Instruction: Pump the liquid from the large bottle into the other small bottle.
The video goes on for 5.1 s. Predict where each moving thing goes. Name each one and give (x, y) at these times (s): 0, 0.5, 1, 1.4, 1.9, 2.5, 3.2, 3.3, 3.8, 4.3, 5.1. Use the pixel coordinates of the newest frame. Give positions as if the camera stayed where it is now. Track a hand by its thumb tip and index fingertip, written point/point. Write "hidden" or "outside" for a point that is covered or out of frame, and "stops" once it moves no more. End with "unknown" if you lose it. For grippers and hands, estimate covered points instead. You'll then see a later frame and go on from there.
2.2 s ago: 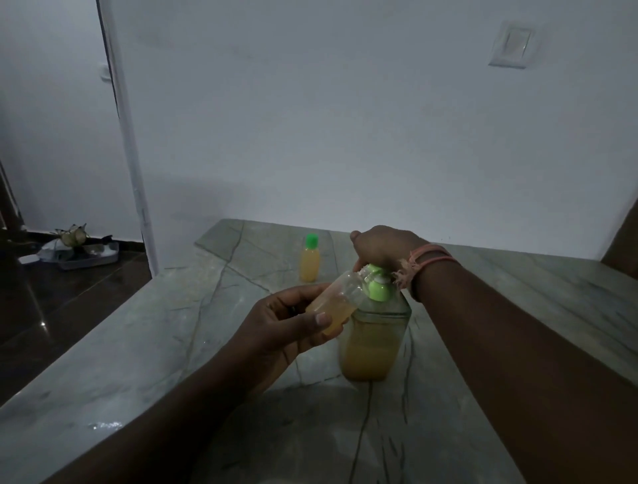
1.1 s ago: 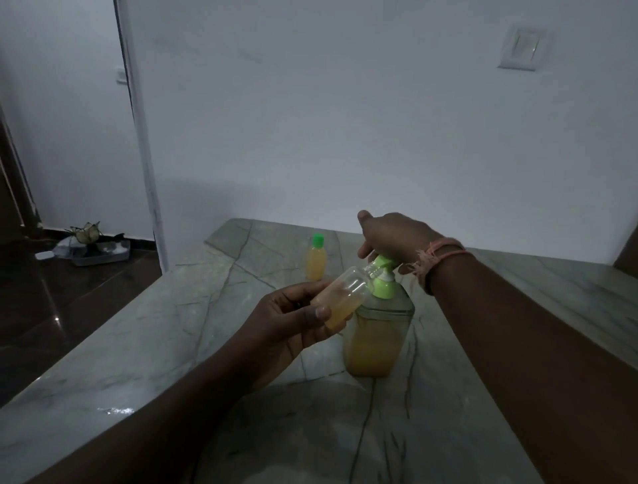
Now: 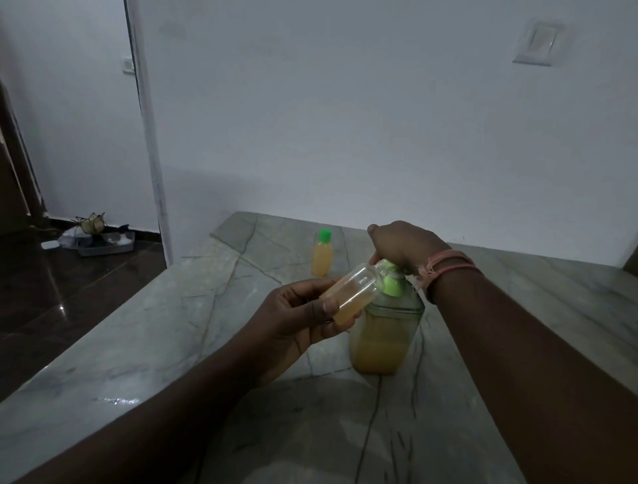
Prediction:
right hand: (379, 232)/(375, 251) (377, 228)/(373, 247) (378, 228)/(374, 242) (384, 229)/(374, 232) (386, 251)/(378, 253) (382, 238)/(384, 255) (387, 244)/(381, 254) (387, 244)/(382, 254) (383, 239)/(377, 254) (375, 239)/(377, 256) (376, 238)/(375, 258)

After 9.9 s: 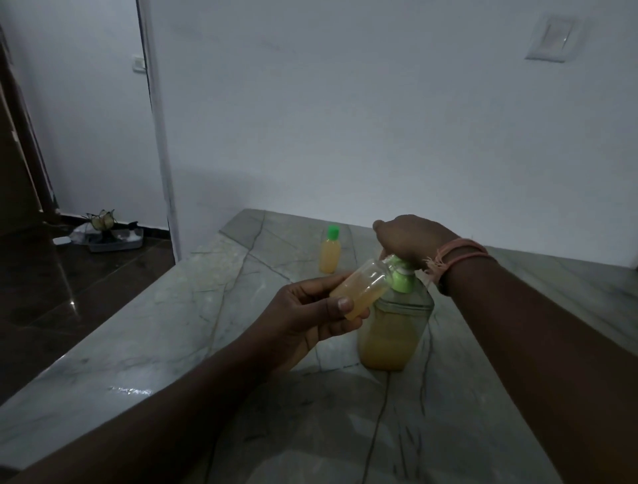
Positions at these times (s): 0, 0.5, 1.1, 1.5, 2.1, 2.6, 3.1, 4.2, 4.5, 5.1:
right hand: (386, 229)/(386, 253) (391, 235)/(390, 255) (390, 236)/(384, 252) (374, 212)/(385, 239) (380, 232)/(398, 244) (377, 224)/(398, 234) (375, 225)/(397, 236) (377, 227)/(397, 233) stops

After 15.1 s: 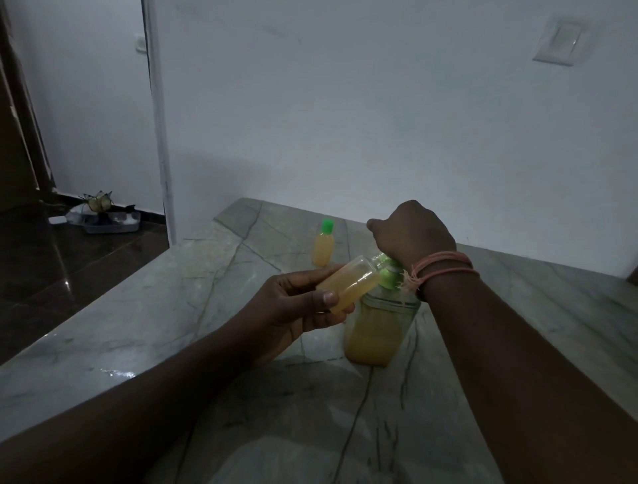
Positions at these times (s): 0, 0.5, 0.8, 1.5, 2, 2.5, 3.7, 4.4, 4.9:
right hand: (374, 222)/(393, 232) (373, 225)/(389, 233) (375, 217)/(392, 229) (371, 218)/(391, 230) (362, 214)/(389, 229) (361, 216)/(388, 229) (366, 222)/(387, 237) stops

